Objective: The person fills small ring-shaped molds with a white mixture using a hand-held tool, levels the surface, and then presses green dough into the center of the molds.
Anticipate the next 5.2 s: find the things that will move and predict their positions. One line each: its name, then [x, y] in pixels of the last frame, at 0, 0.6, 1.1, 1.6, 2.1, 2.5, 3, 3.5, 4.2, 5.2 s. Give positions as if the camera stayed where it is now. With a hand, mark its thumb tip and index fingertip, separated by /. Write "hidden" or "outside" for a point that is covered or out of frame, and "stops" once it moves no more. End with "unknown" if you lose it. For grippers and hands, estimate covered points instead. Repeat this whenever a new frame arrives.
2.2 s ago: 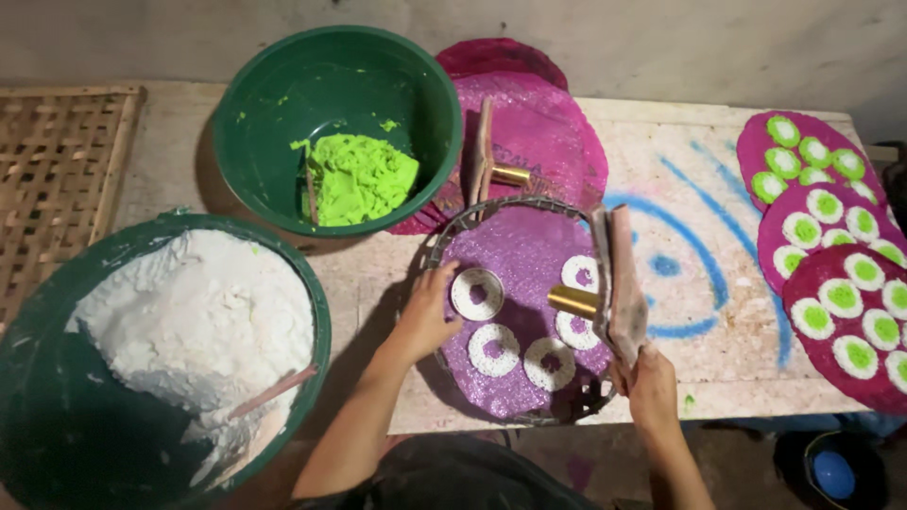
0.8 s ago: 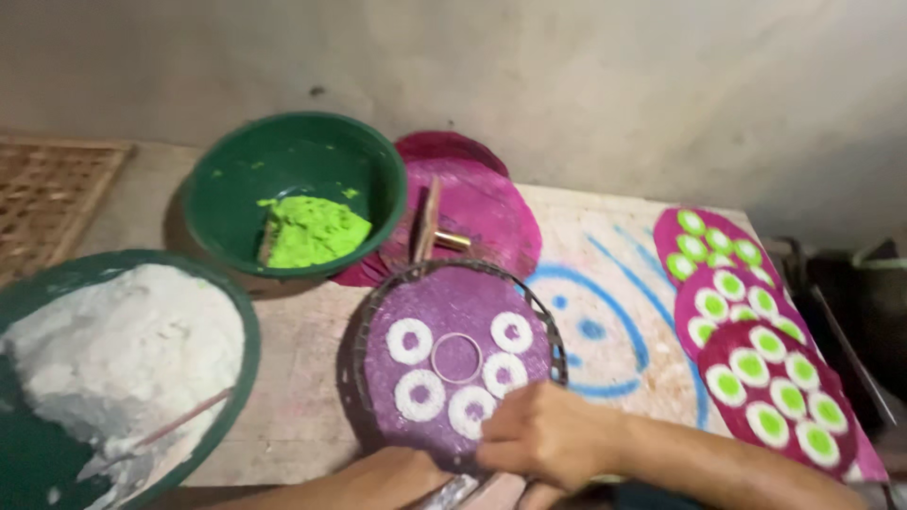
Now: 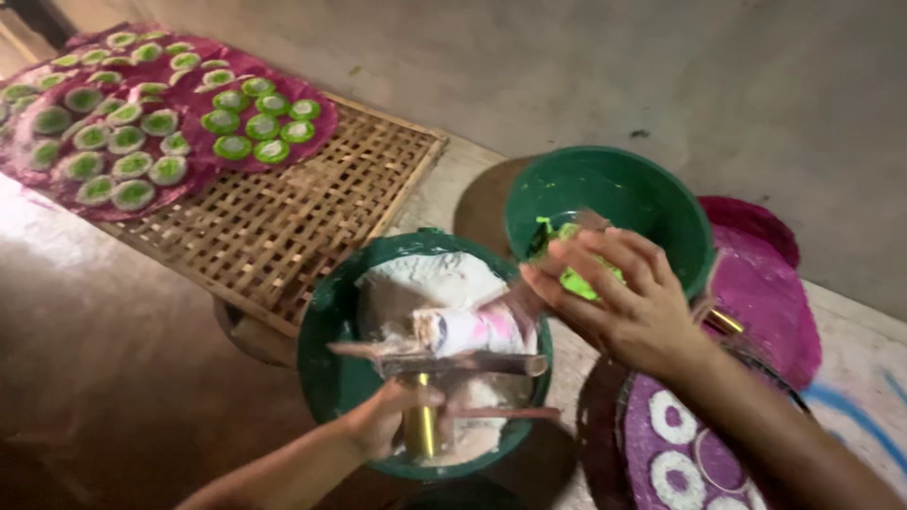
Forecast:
wooden dough press with brass nozzle: [451, 354] [327, 294] [400, 293] [411, 265] [430, 266] [447, 289] [437, 305] [407, 286] [376, 224] outside
wooden spatula: [503, 414] [459, 400] [451, 289] [488, 279] [511, 304] [543, 329] [503, 307] [447, 300] [441, 345] hidden
left hand: [426, 395]/[449, 385] [354, 310]/[338, 291] [422, 305]/[400, 273] [422, 280]/[415, 260] [440, 295]/[427, 257] [445, 301]/[431, 254] [458, 344]/[450, 289] [409, 309]/[410, 273] [376, 254]/[360, 212] outside/[778, 479]
right hand: [568, 307]/[550, 281] [491, 428]/[493, 410] [483, 338]/[466, 298] [554, 342]/[534, 300] [541, 344]/[526, 309] [582, 339]/[570, 328] [522, 318]/[507, 307] [496, 329]/[474, 306] [454, 374]/[448, 345] outside

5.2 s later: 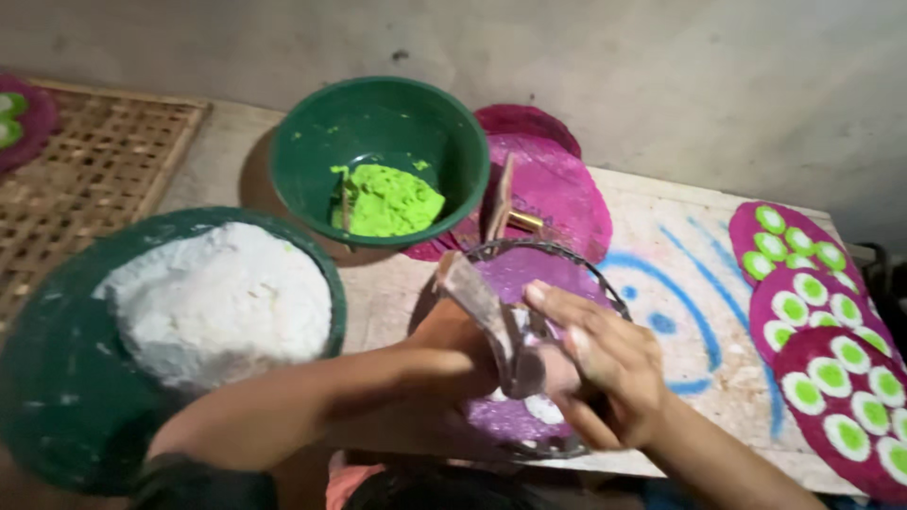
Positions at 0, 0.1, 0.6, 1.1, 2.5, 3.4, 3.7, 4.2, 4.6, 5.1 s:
wooden dough press with brass nozzle: [519, 351] [540, 326] [596, 351] [554, 301] [677, 316] [706, 369] [588, 458] [390, 460] [88, 338] [32, 305]
small ring mold: [520, 318] [520, 318] [520, 318] [520, 318] [537, 334] [540, 287] stops
wooden spatula: hidden hidden [226, 405] [226, 405] [226, 405] [226, 405] [226, 405] [226, 405] [216, 373] [204, 338]
left hand: [507, 360]/[520, 316] [547, 369]/[562, 321] [485, 256]/[551, 239] [458, 232]/[480, 245] [540, 361]/[540, 297] [610, 377]/[635, 322] [645, 506]/[650, 504] [341, 450]/[359, 428] [57, 394]/[137, 370] [79, 318]/[53, 305]
right hand: [559, 389]/[574, 323] [581, 379]/[606, 292] [650, 369]/[620, 415] [593, 315]/[606, 358] [731, 352]/[683, 377] [733, 439]/[708, 452] [684, 506]/[688, 443] [501, 486]/[495, 464] [218, 243]/[178, 230] [230, 361]/[235, 355]

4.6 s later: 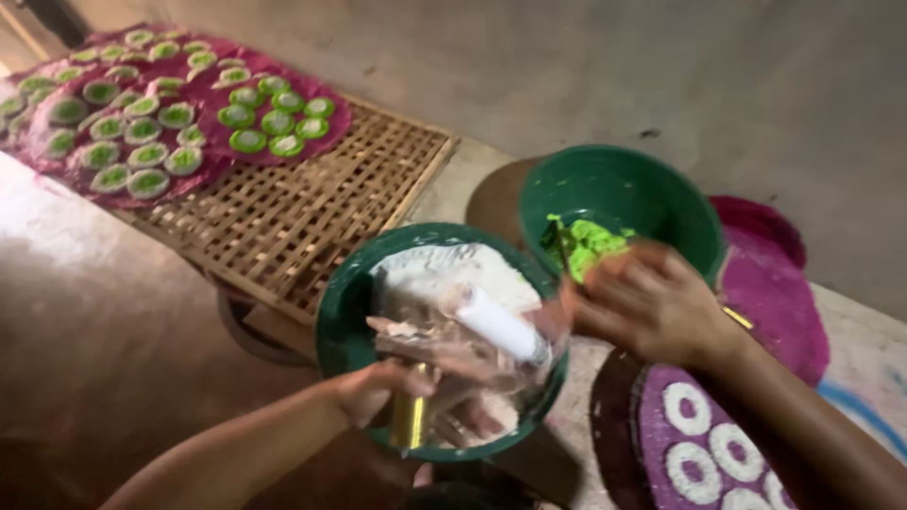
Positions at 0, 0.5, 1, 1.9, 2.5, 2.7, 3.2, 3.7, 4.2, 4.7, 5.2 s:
wooden dough press with brass nozzle: [461, 347] [362, 285] [360, 286] [421, 298] [405, 289] [449, 296] [449, 294] [410, 246] [414, 241] [518, 306] outside
wooden spatula: [445, 385] [437, 348] [465, 356] [531, 330] [523, 309] [578, 316] [585, 332] [465, 315] [467, 316] [501, 398] [501, 398]
left hand: [421, 381]/[458, 378] [386, 306]/[374, 291] [384, 310]/[374, 293] [439, 326]/[435, 273] [435, 322]/[428, 287] [454, 318]/[456, 288] [445, 324]/[449, 268] [414, 274]/[403, 226] [417, 264]/[404, 219] [474, 396]/[499, 379] outside
right hand: [588, 307]/[576, 292] [452, 377]/[454, 372] [509, 380]/[476, 357] [561, 338]/[535, 325] [577, 332]/[543, 305] [513, 336]/[486, 310] [510, 333]/[485, 301] [483, 342]/[476, 310] [477, 336]/[473, 308] [617, 321]/[626, 263] outside

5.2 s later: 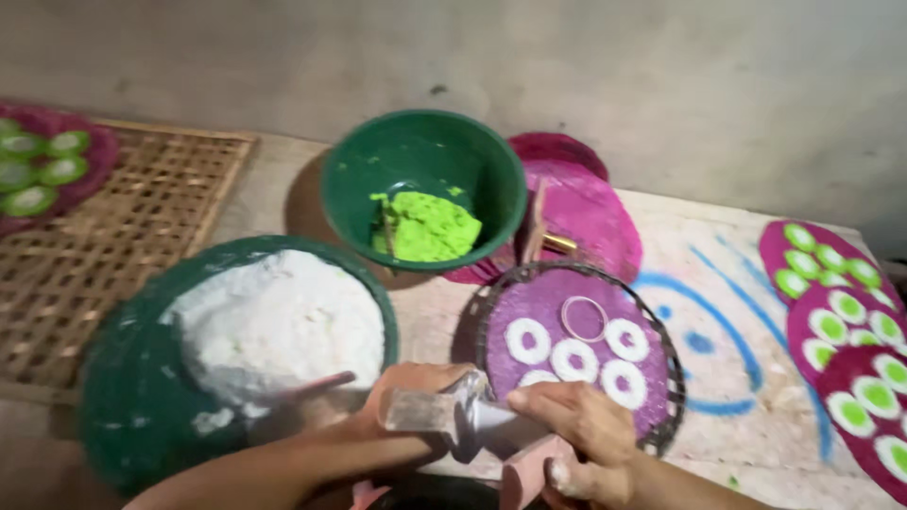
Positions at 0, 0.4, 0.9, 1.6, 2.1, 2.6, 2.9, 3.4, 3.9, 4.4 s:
wooden dough press with brass nozzle: [485, 428] [624, 421] [694, 331] [741, 372] [713, 360] [687, 369] [679, 377] [682, 377] [697, 374] [689, 365]
round woven tray with purple liner: [578, 361] [578, 361] [578, 361] [570, 373] [571, 360] [566, 372] [572, 364] [587, 367] [553, 377] [551, 364]
left hand: [467, 428]/[472, 417] [612, 442]/[622, 422] [591, 321]/[590, 284] [481, 335]/[472, 317] [494, 360]/[495, 335] [491, 399]/[479, 363] [487, 363]/[461, 320] [523, 323]/[509, 290] [470, 344]/[476, 341] [484, 354]/[453, 326]
right hand: [531, 464]/[561, 447] [689, 454]/[730, 390] [719, 465]/[656, 376] [705, 476]/[702, 401] [681, 452]/[684, 391] [659, 465]/[673, 407] [659, 478]/[672, 428] [660, 475]/[670, 417] [666, 467]/[682, 409] [662, 459]/[664, 395]

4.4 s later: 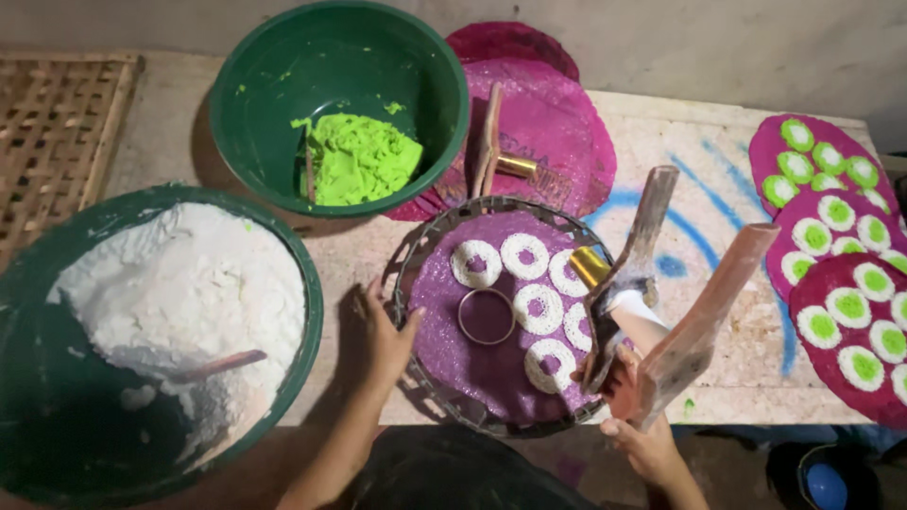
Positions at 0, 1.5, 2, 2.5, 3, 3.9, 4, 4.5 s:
wooden dough press with brass nozzle: [645, 320] [199, 256] [310, 216] [472, 285] [421, 273] [421, 272] [431, 282] [559, 258]
small ring mold: [486, 316] [486, 316] [486, 316] [486, 316] [486, 316] [486, 316] [479, 314] [439, 303]
left hand: [427, 311]/[392, 282] [55, 153]/[32, 184] outside [325, 235]/[358, 187] [291, 241]/[315, 223] [299, 224]/[329, 216] [312, 229]/[344, 221] [446, 324]/[412, 255]
right hand: [603, 424]/[618, 348] [270, 351]/[266, 314] [397, 324]/[373, 267] [555, 299]/[561, 330] [474, 269]/[489, 309] [469, 279]/[486, 317] [486, 281]/[502, 321] [619, 280]/[586, 306]

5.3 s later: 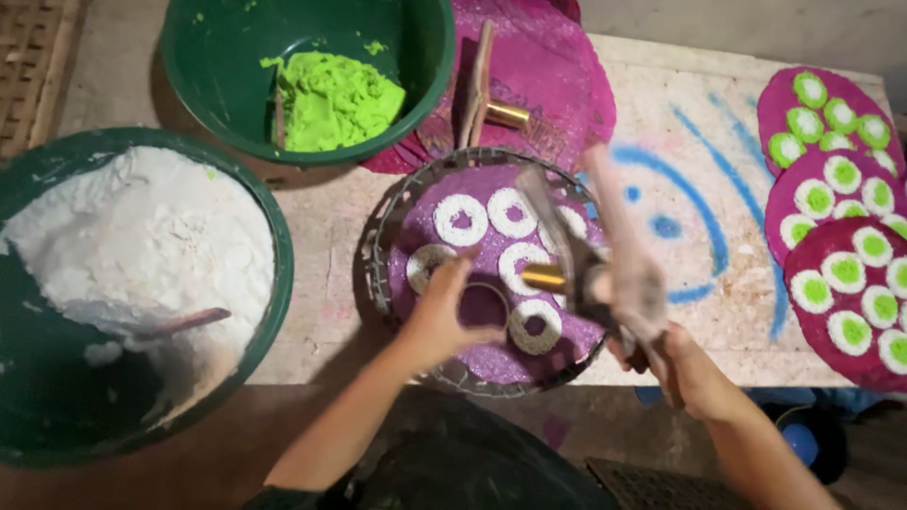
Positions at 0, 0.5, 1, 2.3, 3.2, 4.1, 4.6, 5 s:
wooden dough press with brass nozzle: [607, 280] [502, 288] [512, 280] [701, 300] [671, 241] stops
wooden dough press with brass nozzle: [478, 102] [478, 102] [478, 102] [478, 102] [478, 102] [515, 67] [351, 354] [319, 372]
small ring mold: [482, 307] [479, 316] [479, 316] [499, 313] [376, 302] [332, 310] stops
left hand: [488, 334]/[474, 248] [371, 223]/[407, 228] [398, 225]/[423, 233] [510, 350]/[523, 319] [404, 317]/[348, 269] [396, 384]/[379, 339] [394, 371]/[396, 355] [287, 407]/[310, 394]
right hand: [672, 325]/[616, 332] [552, 293]/[575, 342] [553, 291]/[568, 310] [757, 355]/[671, 344] [664, 274]/[700, 280] [497, 73]/[518, 73] [405, 360]/[372, 275] [273, 419]/[287, 350]

